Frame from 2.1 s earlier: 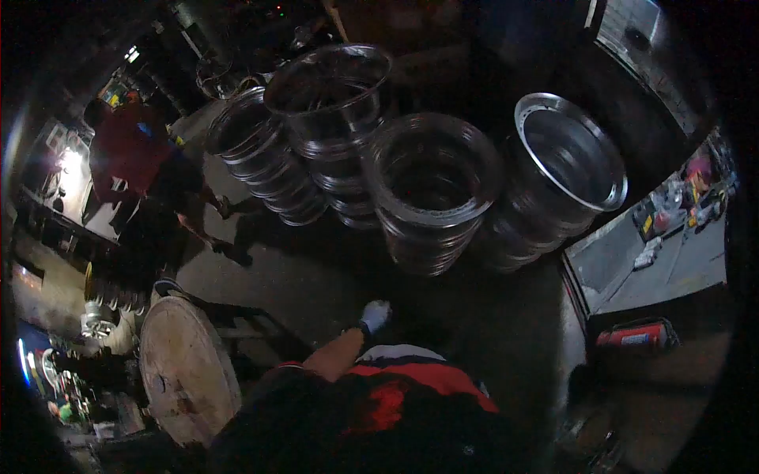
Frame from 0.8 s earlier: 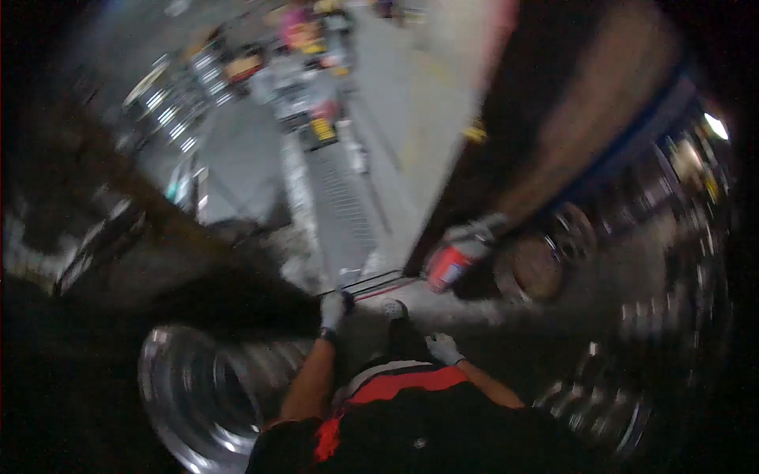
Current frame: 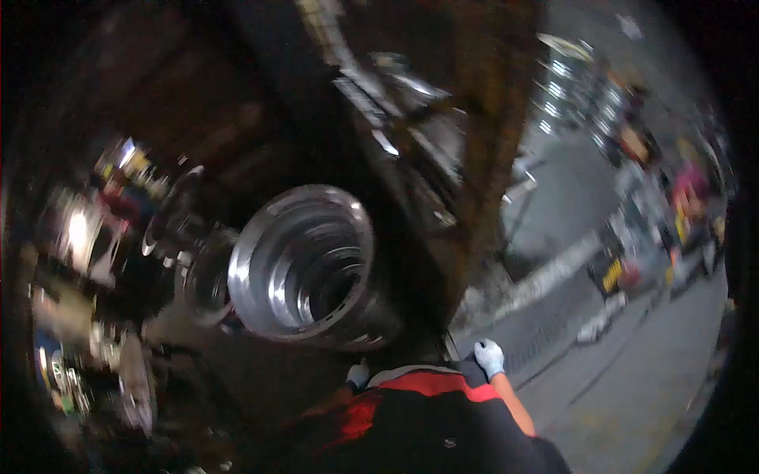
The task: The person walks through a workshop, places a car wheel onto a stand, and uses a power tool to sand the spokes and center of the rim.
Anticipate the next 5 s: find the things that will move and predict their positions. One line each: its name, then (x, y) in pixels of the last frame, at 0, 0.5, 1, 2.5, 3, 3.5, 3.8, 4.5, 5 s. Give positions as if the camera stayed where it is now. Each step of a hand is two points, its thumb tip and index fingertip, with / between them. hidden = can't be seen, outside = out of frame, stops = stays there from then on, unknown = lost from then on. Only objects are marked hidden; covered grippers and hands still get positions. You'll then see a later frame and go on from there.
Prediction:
left hand: (367, 364)/(363, 357) (419, 347)/(416, 348) (484, 301)/(481, 316) (463, 343)/(465, 356) (466, 357)/(463, 360) (480, 335)/(476, 351) (516, 260)/(511, 270) (535, 180)/(533, 185) (529, 153)/(526, 157)
right hand: (477, 340)/(479, 341) (530, 311)/(528, 317) (565, 333)/(566, 333) (487, 306)/(485, 306) (485, 298)/(483, 299) (556, 305)/(556, 307) (580, 291)/(579, 297) (497, 153)/(490, 146) (497, 157)/(491, 160)

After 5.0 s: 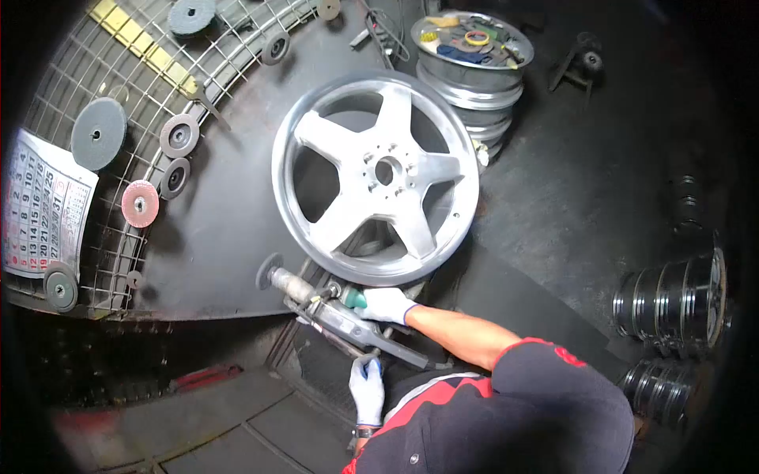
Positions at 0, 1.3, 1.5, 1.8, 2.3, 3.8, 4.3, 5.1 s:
silver five-spoke car wheel: (379, 175) (379, 175) (379, 175) (379, 175) (378, 177) (380, 191) (381, 171) (379, 170)
green angle grinder with sanding spindle: (358, 300) (558, 164) (557, 109) (540, 75) (585, 71) (622, 90) (628, 101) (568, 64)
left hand: (375, 360)/(373, 356) (578, 205)/(549, 187) (571, 146)/(541, 133) (451, 142)/(441, 143) (287, 192)/(269, 188) (362, 274)/(360, 281) (303, 233)/(301, 232) (299, 174)/(294, 188)
right hand: (357, 312)/(369, 302) (580, 139)/(545, 142) (575, 92)/(536, 87) (551, 54)/(523, 52) (600, 52)/(576, 43) (632, 73)/(614, 66) (639, 83)/(625, 73) (580, 42)/(553, 45)

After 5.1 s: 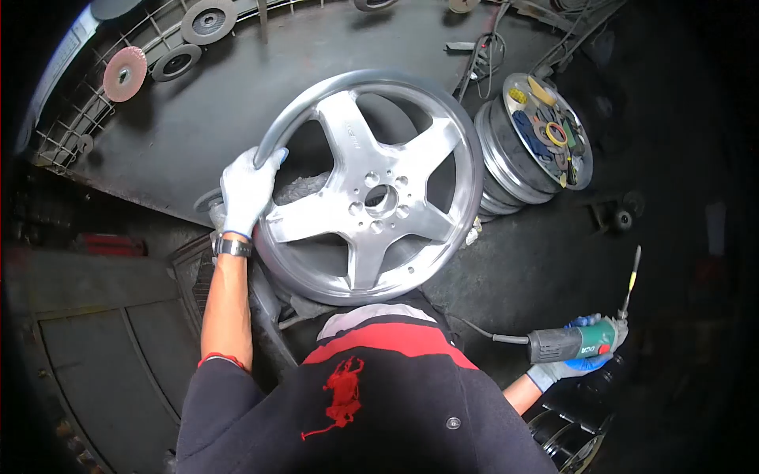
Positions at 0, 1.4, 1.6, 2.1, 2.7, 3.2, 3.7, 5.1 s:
green angle grinder with sanding spindle: (588, 340) (480, 191) (479, 203) (465, 225) (450, 249) (531, 257) (581, 301) hidden
left hand: (281, 149)/(268, 152) (489, 124)/(489, 130) (486, 142)/(476, 151) (472, 173)/(459, 176) (466, 201)/(449, 205) (252, 230)/(240, 219) (264, 244)/(256, 242) (244, 206)/(233, 193)
right hand: (612, 354)/(606, 314) (511, 150)/(500, 136) (502, 164)/(491, 152) (484, 187)/(472, 177) (481, 218)/(461, 204) (571, 247)/(541, 206) (608, 310)/(592, 263) unknown

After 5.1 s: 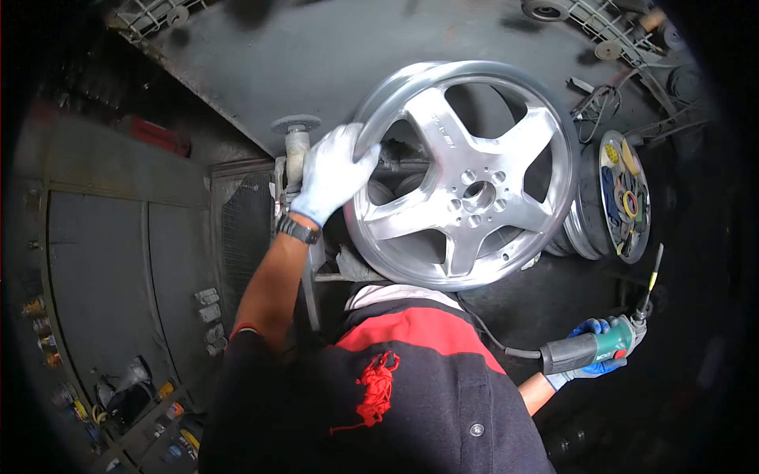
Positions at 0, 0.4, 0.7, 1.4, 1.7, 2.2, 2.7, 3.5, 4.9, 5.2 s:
green angle grinder with sanding spindle: hidden (596, 354) (591, 355) (599, 389) (619, 349) (625, 188) (587, 124) (566, 274) (556, 262) (563, 255)
left hand: (374, 144)/(364, 127) (394, 133)/(380, 117) (375, 201)/(364, 190) (375, 204)/(352, 194) (389, 251)/(381, 249) (383, 251)/(384, 259) (368, 248)/(374, 252) (426, 89)/(399, 106) (424, 104)/(395, 115) (402, 122)/(379, 128)

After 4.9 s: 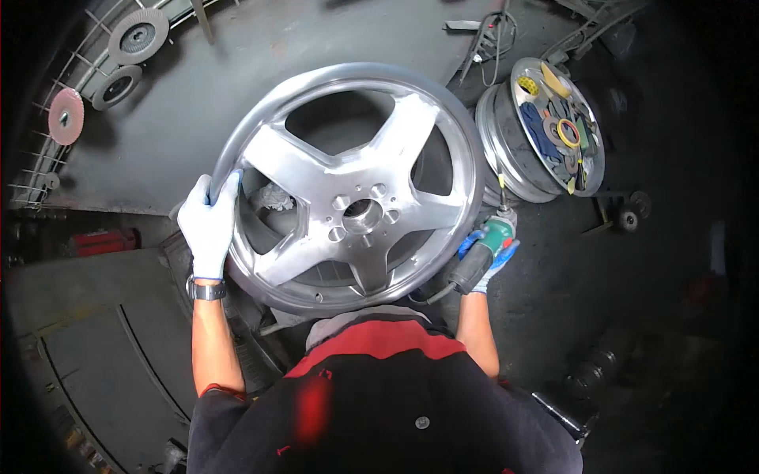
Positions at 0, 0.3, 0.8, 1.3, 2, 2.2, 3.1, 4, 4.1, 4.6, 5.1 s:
silver five-spoke car wheel: (356, 199) (345, 195) (340, 191) (349, 189) stops
green angle grinder with sanding spindle: (489, 243) (494, 233) (535, 186) (533, 221) (557, 238) (524, 233) (511, 196) (527, 202) (521, 200) (511, 202) (503, 202)
left hand: (234, 170)/(216, 195) (225, 199)/(214, 209) (275, 292)/(270, 290) (535, 277)/(511, 227) (541, 238)/(534, 206) (540, 195)/(535, 170) (512, 134)/(506, 128) (527, 136)/(515, 134) (521, 138)/(510, 138) (512, 133)/(506, 136) (509, 139)/(511, 134)
right hand: (521, 240)/(492, 223) (527, 224)/(498, 206) (570, 175)/(536, 146) (568, 212)/(524, 181) (575, 233)/(570, 179) (537, 214)/(556, 159) (515, 160)/(537, 121) (543, 167)/(541, 146) (535, 164)/(534, 143) (522, 160)/(527, 134) (505, 162)/(533, 127)

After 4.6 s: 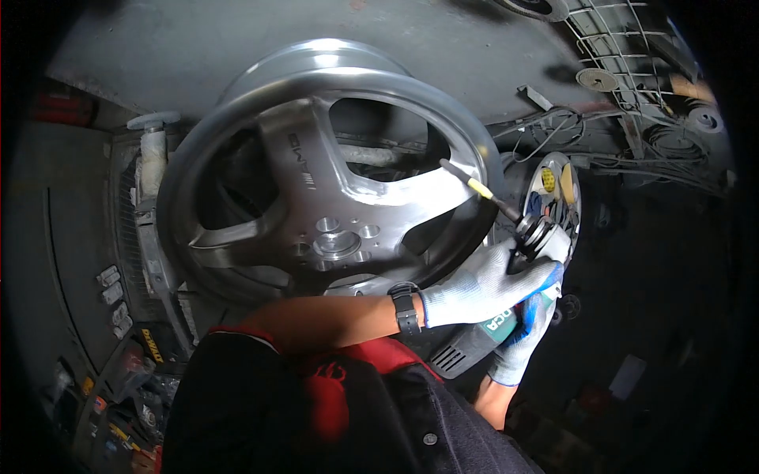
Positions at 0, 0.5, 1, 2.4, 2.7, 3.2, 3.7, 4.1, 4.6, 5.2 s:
green angle grinder with sanding spindle: (499, 318) (496, 319) (481, 323) (469, 325) (454, 331) (448, 328) (419, 344) (465, 325) (421, 345) (466, 317)
left hand: (545, 270)/(528, 255) (539, 274)/(535, 258) (524, 283)/(521, 264) (513, 289)/(512, 273) (495, 302)/(507, 269) (491, 296)/(496, 279) (459, 312)/(466, 289) (508, 291)/(508, 276) (460, 317)/(465, 289) (517, 289)/(497, 269)
right hand: (533, 290)/(544, 259) (524, 295)/(554, 260) (502, 305)/(539, 267) (497, 311)/(533, 278) (471, 321)/(520, 283) (466, 314)/(517, 288) (432, 332)/(485, 292) (491, 312)/(525, 284) (439, 336)/(475, 289) (499, 301)/(501, 275)

